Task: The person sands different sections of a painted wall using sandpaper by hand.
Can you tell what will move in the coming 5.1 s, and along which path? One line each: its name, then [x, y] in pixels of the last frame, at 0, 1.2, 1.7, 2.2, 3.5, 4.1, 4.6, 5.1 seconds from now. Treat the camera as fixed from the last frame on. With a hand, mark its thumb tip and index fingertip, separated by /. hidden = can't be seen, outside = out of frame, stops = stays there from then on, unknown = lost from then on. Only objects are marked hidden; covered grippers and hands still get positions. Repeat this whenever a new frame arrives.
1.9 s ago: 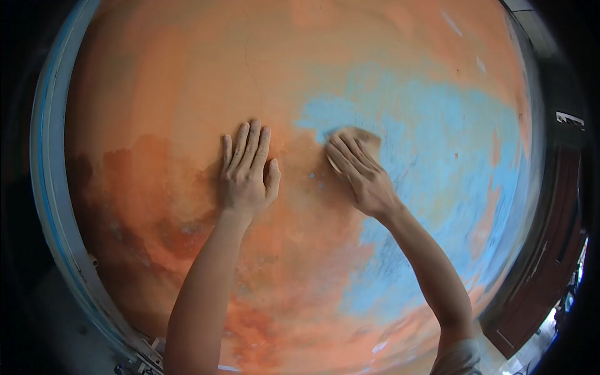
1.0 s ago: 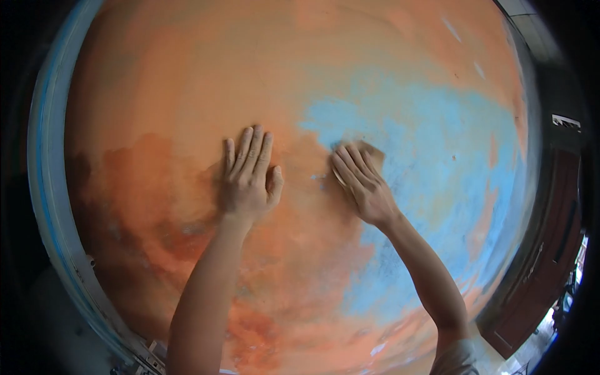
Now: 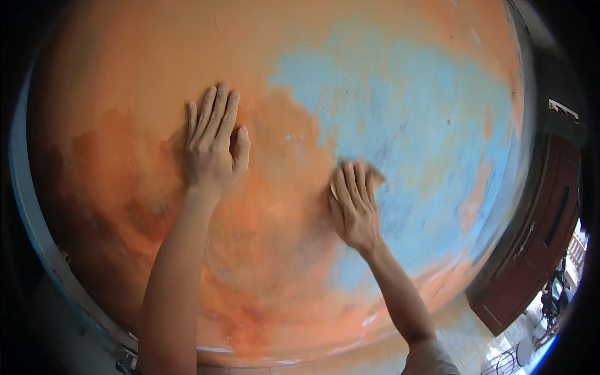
folded brown sandpaper: [359, 181] [366, 203] [358, 176] [372, 201] [406, 163] [355, 178] [440, 134] [391, 78]
right hand: [333, 197]/[340, 172] [342, 216]/[347, 195] [334, 192]/[337, 166] [346, 210]/[352, 189] [376, 180]/[381, 160] [357, 214]/[348, 203] [425, 130]/[433, 116] [358, 87]/[369, 64]

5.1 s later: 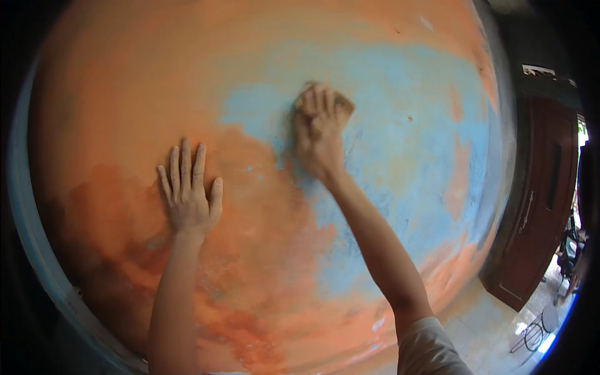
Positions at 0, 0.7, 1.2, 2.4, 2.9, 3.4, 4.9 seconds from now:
folded brown sandpaper: [327, 104] [352, 63] [191, 107] [294, 35] [359, 61] [329, 192] [343, 238]
left hand: [214, 178]/[201, 145] [203, 173]/[177, 144] [208, 178]/[180, 149] [213, 170]/[187, 143] [200, 173]/[178, 145] [207, 174]/[184, 146] [212, 170]/[192, 141]
right hand: [297, 120]/[304, 96] [306, 64]/[301, 47] [263, 57]/[268, 34] [273, 58]/[268, 37] [303, 79]/[298, 59] [325, 214]/[317, 195] [328, 264]/[323, 244]

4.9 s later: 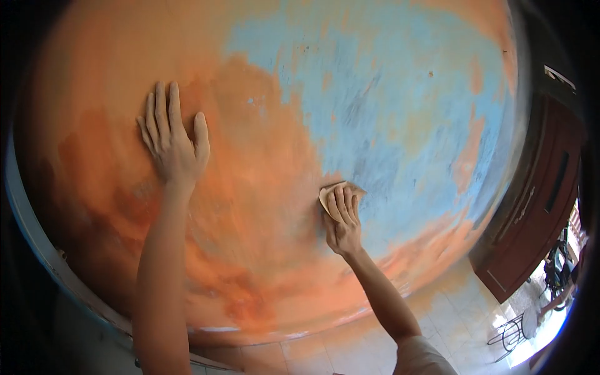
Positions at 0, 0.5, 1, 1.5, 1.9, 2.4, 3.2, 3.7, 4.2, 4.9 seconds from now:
folded brown sandpaper: [341, 197] [325, 242] [320, 248] [331, 244] [334, 208] [334, 220] [387, 134] [425, 124] [423, 78] [437, 67]
left hand: [197, 114]/[175, 82] [197, 112]/[173, 82] [190, 112]/[168, 82] [190, 114]/[167, 84] [195, 109]/[174, 79] [190, 114]/[167, 85] [191, 117]/[169, 87] [188, 125]/[164, 95] unknown
right hand: [323, 223]/[319, 201] [313, 256]/[316, 235] [308, 260]/[310, 243] [320, 249]/[322, 230] [321, 219]/[323, 199] [323, 229]/[322, 211] [368, 151]/[373, 131] [405, 133]/[413, 113] [401, 74]/[407, 61] [417, 79]/[419, 62]

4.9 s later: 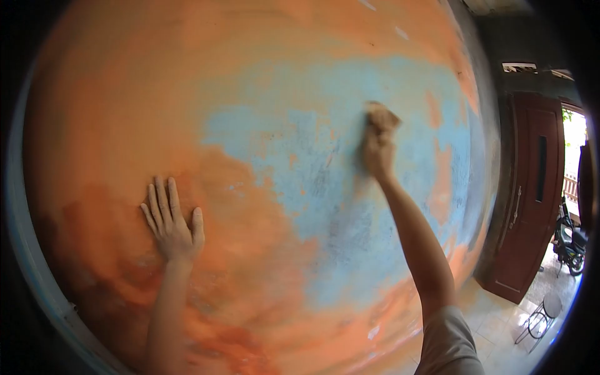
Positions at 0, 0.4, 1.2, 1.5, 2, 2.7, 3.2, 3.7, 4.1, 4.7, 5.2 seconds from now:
folded brown sandpaper: [382, 117] [400, 114] [378, 91] [386, 113] [397, 88] [410, 152] [406, 90] [383, 62] [397, 66] [358, 54] [358, 56]
left hand: [193, 208]/[167, 179] [195, 206]/[170, 176] [335, 185]/[322, 149] unknown
right hand: [367, 134]/[366, 118] [377, 134]/[376, 120] [366, 117]/[359, 101] [385, 137]/[379, 117] [391, 103]/[390, 85] [406, 170]/[404, 150] [391, 99]/[392, 85] [370, 63]/[370, 53] [383, 69]/[383, 63] [334, 54]/[337, 45] [331, 61]/[332, 52]

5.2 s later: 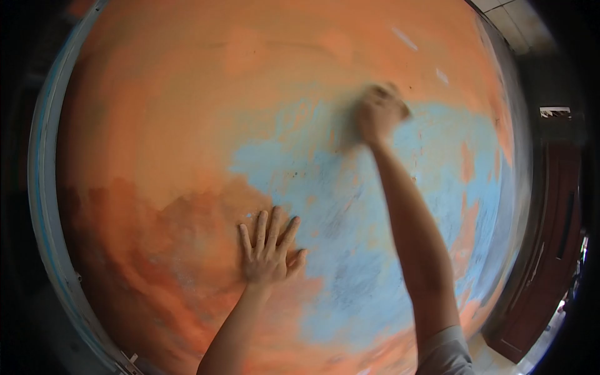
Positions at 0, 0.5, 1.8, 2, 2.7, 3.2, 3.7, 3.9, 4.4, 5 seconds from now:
folded brown sandpaper: [390, 101] [393, 103] [351, 93] [393, 100] [312, 92] [326, 101] [378, 101] [382, 101] [347, 96] [404, 111]
left hand: [303, 250]/[297, 219] [256, 259]/[247, 228] [254, 259]/[247, 229] [256, 257]/[247, 228] stops
right hand: [362, 104]/[364, 94] [368, 100]/[368, 94] [340, 98]/[334, 85] [367, 98]/[371, 90] [314, 114]/[312, 91] [325, 122]/[321, 105] [366, 107]/[366, 94] [366, 102]/[368, 91] [339, 102]/[339, 92] [390, 111]/[394, 104]

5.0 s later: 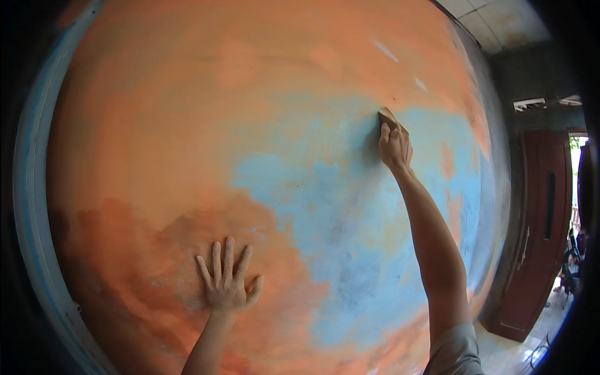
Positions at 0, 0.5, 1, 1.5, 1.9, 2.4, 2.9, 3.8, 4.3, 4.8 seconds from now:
folded brown sandpaper: [392, 123] [378, 118] [339, 127] [250, 158] [236, 144] [273, 105] [230, 130] [290, 118] [320, 102] [243, 160]
right hand: [379, 123]/[382, 116] [364, 119]/[365, 112] [320, 131]/[321, 125] [237, 182]/[231, 166] [221, 167]/[218, 148] [259, 120]/[258, 103] [222, 152]/[219, 133] [267, 150]/[256, 130] [299, 120]/[306, 96] [259, 195]/[252, 175]

